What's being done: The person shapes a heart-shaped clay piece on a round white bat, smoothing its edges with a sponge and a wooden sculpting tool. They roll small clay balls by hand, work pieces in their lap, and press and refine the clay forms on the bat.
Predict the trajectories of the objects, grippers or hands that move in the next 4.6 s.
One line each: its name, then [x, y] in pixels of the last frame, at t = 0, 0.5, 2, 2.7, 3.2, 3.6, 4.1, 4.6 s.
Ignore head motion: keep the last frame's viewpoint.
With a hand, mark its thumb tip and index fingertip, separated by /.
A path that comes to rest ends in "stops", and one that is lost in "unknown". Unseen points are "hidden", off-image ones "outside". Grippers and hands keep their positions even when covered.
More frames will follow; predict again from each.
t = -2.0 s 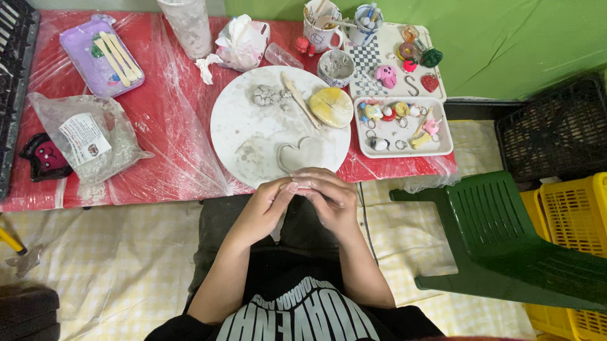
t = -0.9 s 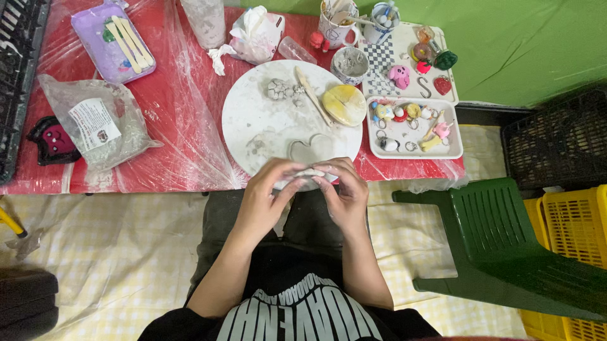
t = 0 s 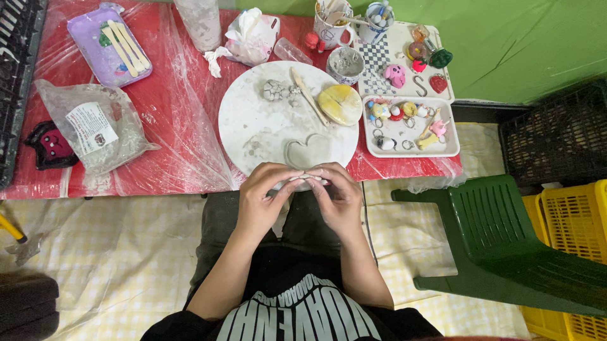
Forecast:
small grey clay strip: [305, 177] [313, 180] [300, 185] [305, 185] [307, 185] [302, 185] [311, 184] [333, 139]
left hand: [298, 182]/[298, 169] [303, 183]/[300, 172] [302, 194]/[301, 176] [303, 189]/[303, 183] [309, 189]/[308, 182] [305, 188]/[301, 181] [301, 190]/[303, 176] [296, 150]/[298, 136]
right hand: [311, 180]/[312, 172] [307, 188]/[310, 170] [317, 190]/[322, 188] [314, 193]/[314, 195] [319, 188]/[315, 189] [310, 192]/[312, 192] [316, 189]/[315, 179] [346, 143]/[346, 134]

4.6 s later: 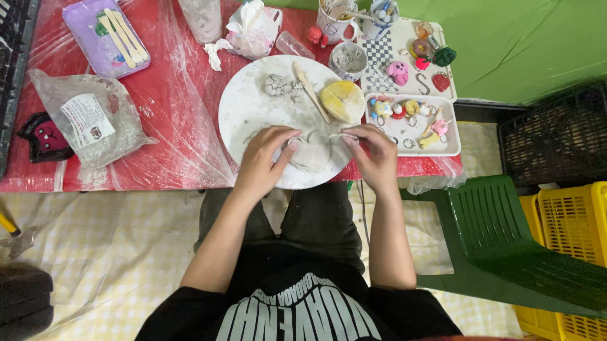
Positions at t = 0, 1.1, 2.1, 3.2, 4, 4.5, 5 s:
small grey clay strip: [334, 136] [311, 138] [307, 143] [313, 140] [315, 137] stops
left hand: [296, 147]/[298, 132] [300, 138]/[306, 124] [296, 145]/[306, 124] [301, 149]/[311, 122] [304, 144]/[308, 108] [306, 146]/[310, 113] [307, 146]/[311, 113]
right hand: [347, 140]/[347, 132] [323, 139]/[316, 132] [319, 146]/[311, 141] [326, 141]/[320, 133] [326, 139]/[325, 133] [328, 144]/[329, 135] [328, 145]/[330, 135]

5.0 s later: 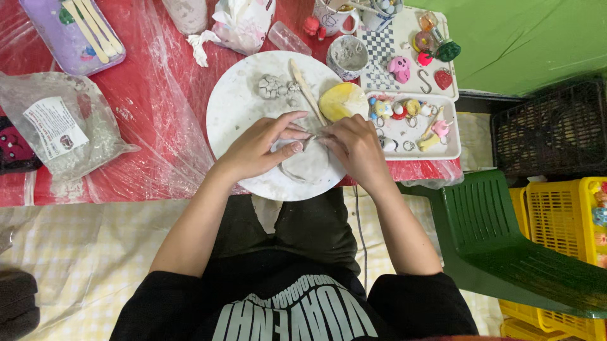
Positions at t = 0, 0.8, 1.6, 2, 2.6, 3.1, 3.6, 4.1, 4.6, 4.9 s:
left hand: [302, 148]/[306, 112] [299, 135]/[304, 100] [295, 138]/[304, 120] [300, 149]/[305, 122] [302, 150]/[305, 126] [291, 178]/[291, 158] [298, 194]/[287, 155] [300, 190]/[268, 151] [288, 186]/[262, 151] [290, 186]/[269, 151]
right hand: [324, 145]/[326, 134] [317, 142]/[313, 132] [319, 144]/[317, 133] [319, 162]/[333, 160] [317, 165]/[326, 165] [311, 175]/[324, 178] [303, 180]/[314, 179] [310, 176]/[321, 179] [303, 177]/[313, 182] [309, 174]/[319, 172]

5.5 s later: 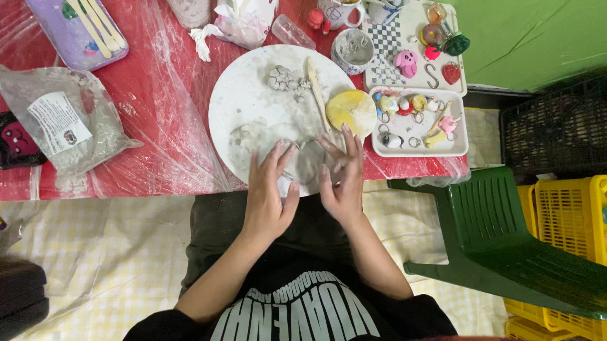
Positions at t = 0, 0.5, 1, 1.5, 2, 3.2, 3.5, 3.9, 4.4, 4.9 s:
left hand: [296, 182]/[276, 145] [303, 148]/[299, 121] [291, 148]/[295, 128] [286, 147]/[290, 118] [283, 149]/[286, 120] [241, 61]/[262, 54] [260, 91]/[270, 81] [295, 134]/[302, 124] [292, 139]/[300, 127] [292, 139]/[298, 122]
right hand: [323, 166]/[334, 163] [318, 143]/[340, 139] [313, 142]/[339, 140] [309, 146]/[327, 141] [307, 149]/[319, 145] unknown

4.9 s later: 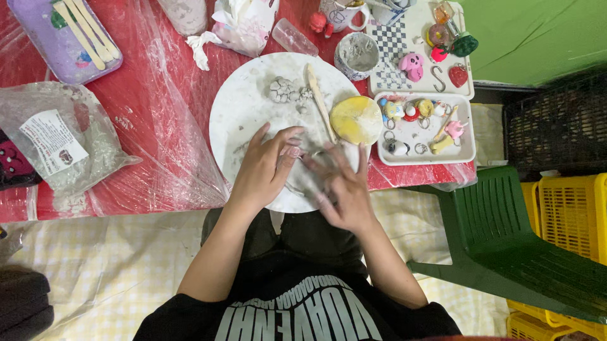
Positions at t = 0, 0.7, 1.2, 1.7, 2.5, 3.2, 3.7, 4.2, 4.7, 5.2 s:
left hand: [295, 148]/[301, 129] [291, 145]/[299, 130] [296, 147]/[304, 133] [295, 146]/[304, 136] [288, 141]/[291, 120] [286, 139]/[288, 117] [295, 149]/[297, 122] [309, 143]/[313, 116] [309, 147]/[309, 111] [311, 150]/[313, 110]
right hand: [319, 185]/[332, 182] [323, 191]/[333, 189] [319, 193]/[326, 190] [317, 192]/[328, 198] [309, 165]/[320, 158] [316, 151]/[336, 152] [341, 159]/[353, 165] [331, 161]/[343, 158] [322, 180]/[335, 179] [314, 184]/[328, 180]

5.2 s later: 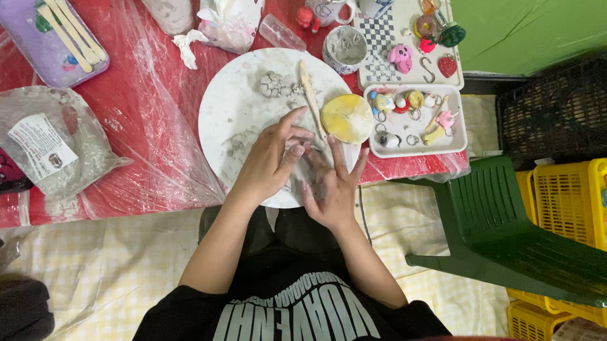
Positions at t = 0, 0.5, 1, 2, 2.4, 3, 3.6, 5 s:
heart-shaped clay piece: [303, 170] [306, 170] [296, 173] [288, 169] [291, 170] [300, 167] stops
left hand: [302, 145]/[304, 106] [313, 140]/[310, 99] [295, 134]/[306, 110] [303, 192]/[248, 145] [305, 194]/[251, 149] [310, 194]/[267, 158] [302, 148]/[305, 116] [256, 144]/[275, 109]
right hand: [309, 179]/[322, 175] [323, 172]/[337, 170] [328, 170]/[343, 174] [329, 173]/[344, 168] [327, 166]/[344, 169] [324, 145]/[341, 148] [329, 161]/[344, 155] unknown

